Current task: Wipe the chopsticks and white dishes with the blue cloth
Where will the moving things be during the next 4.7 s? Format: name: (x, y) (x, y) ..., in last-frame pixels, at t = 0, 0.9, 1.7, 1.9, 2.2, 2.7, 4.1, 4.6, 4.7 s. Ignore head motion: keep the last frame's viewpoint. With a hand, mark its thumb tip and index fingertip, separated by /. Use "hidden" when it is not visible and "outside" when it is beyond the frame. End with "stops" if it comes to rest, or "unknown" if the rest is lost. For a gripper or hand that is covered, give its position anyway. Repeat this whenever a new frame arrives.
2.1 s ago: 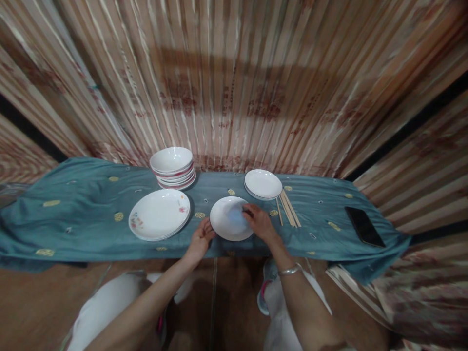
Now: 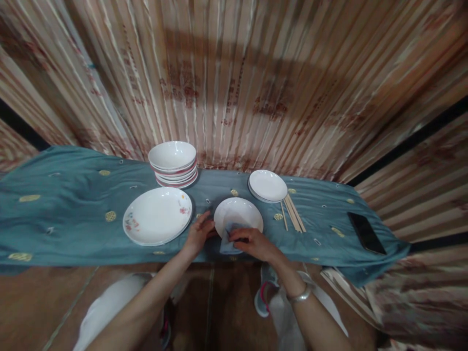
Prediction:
light blue cloth: (232, 240) (255, 215) (240, 203) (236, 201) (228, 204) (222, 215) (251, 207) (236, 203) (234, 204)
left hand: (215, 222)/(211, 211) (220, 225)/(220, 212) stops
right hand: (235, 245)/(227, 244) (255, 224)/(249, 223) (238, 213)/(234, 200) (232, 213)/(228, 200) (224, 218)/(220, 205) (224, 227)/(214, 224) (243, 214)/(239, 211) (230, 216)/(225, 208) (228, 218)/(222, 209)

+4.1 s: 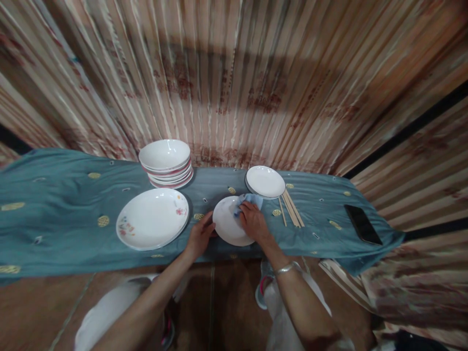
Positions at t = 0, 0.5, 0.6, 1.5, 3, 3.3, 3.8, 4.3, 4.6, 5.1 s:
light blue cloth: (249, 205) (234, 201) (232, 202) (227, 225) (250, 208) (243, 207) (231, 211) (237, 225) (249, 227) (258, 211)
right hand: (242, 212)/(237, 208) (229, 215)/(223, 206) (226, 216)/(219, 208) (232, 239)/(224, 240) (245, 219)/(238, 213) (239, 217)/(232, 211) (234, 223)/(222, 221) (241, 238)/(232, 240) (249, 237)/(244, 239) (252, 222)/(247, 221)

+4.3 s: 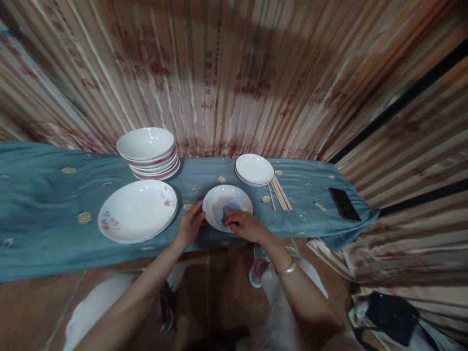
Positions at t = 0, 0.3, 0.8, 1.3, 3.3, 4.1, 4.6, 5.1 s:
light blue cloth: (227, 214) (238, 215) (248, 199) (235, 191) (242, 217) (257, 192) (260, 187) (218, 184)
left hand: (208, 212)/(206, 201) (208, 211)/(206, 200) (207, 211)/(206, 201) (207, 212)/(206, 201) (203, 205)/(200, 197) (233, 225)/(240, 225) (222, 210)/(223, 205) (217, 213)/(218, 205)
right hand: (231, 225)/(222, 228) (239, 224)/(235, 226) (242, 209)/(237, 209) (233, 198)/(231, 186) (249, 228)/(238, 224) (260, 201)/(257, 195) (264, 191)/(262, 185) (210, 216)/(205, 196)

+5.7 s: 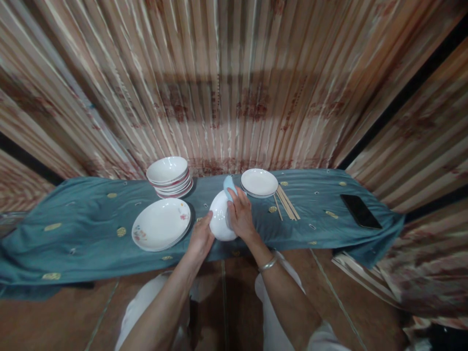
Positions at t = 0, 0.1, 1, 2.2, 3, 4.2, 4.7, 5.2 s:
light blue cloth: (230, 188) (232, 187) (227, 193) (238, 197) (241, 208) (223, 225) (214, 217) (210, 205)
left hand: (215, 210)/(218, 212) (215, 210)/(218, 212) (220, 211)/(222, 211) (206, 212)/(213, 206) (205, 213)/(211, 207) (202, 214)/(211, 207) (200, 210)/(213, 206) (200, 210)/(208, 202)
right hand: (231, 203)/(228, 190) (232, 202)/(230, 189) (224, 211)/(221, 195) (239, 208)/(239, 194) (234, 222)/(239, 205) (218, 255)/(214, 235) (218, 242)/(208, 231) (210, 226)/(203, 214)

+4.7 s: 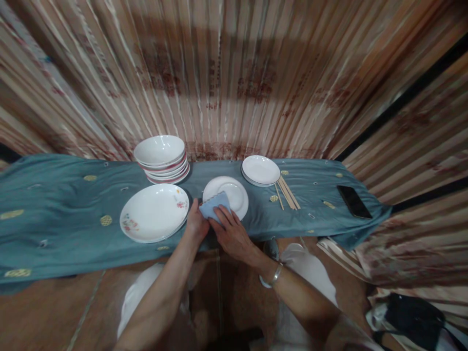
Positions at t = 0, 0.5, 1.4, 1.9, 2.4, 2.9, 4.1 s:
light blue cloth: (214, 206) (211, 193) (209, 186) (214, 181) (234, 186) (239, 192) (236, 223)
left hand: (198, 198)/(213, 194) (199, 197)/(207, 189) (214, 203)/(216, 197) (213, 204)/(216, 199) (212, 204)/(215, 200) (209, 202)/(207, 200) (205, 202)/(206, 202)
right hand: (218, 232)/(208, 220) (211, 215)/(203, 202) (214, 194)/(206, 188) (219, 182)/(212, 181) (236, 184)/(230, 184) (242, 194)/(237, 190) (224, 243)/(233, 223)

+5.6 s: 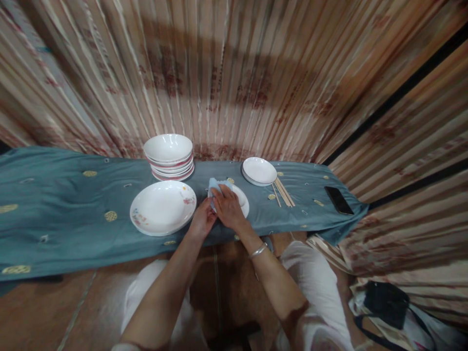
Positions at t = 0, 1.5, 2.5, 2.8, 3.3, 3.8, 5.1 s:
light blue cloth: (215, 189) (239, 198) (223, 201) (218, 193) (220, 184) (231, 184) (232, 209)
right hand: (214, 199)/(212, 189) (236, 208)/(234, 197) (222, 217)/(218, 203) (218, 205)/(215, 193) (221, 192)/(218, 185) (230, 191)/(229, 183) (228, 227)/(227, 210)

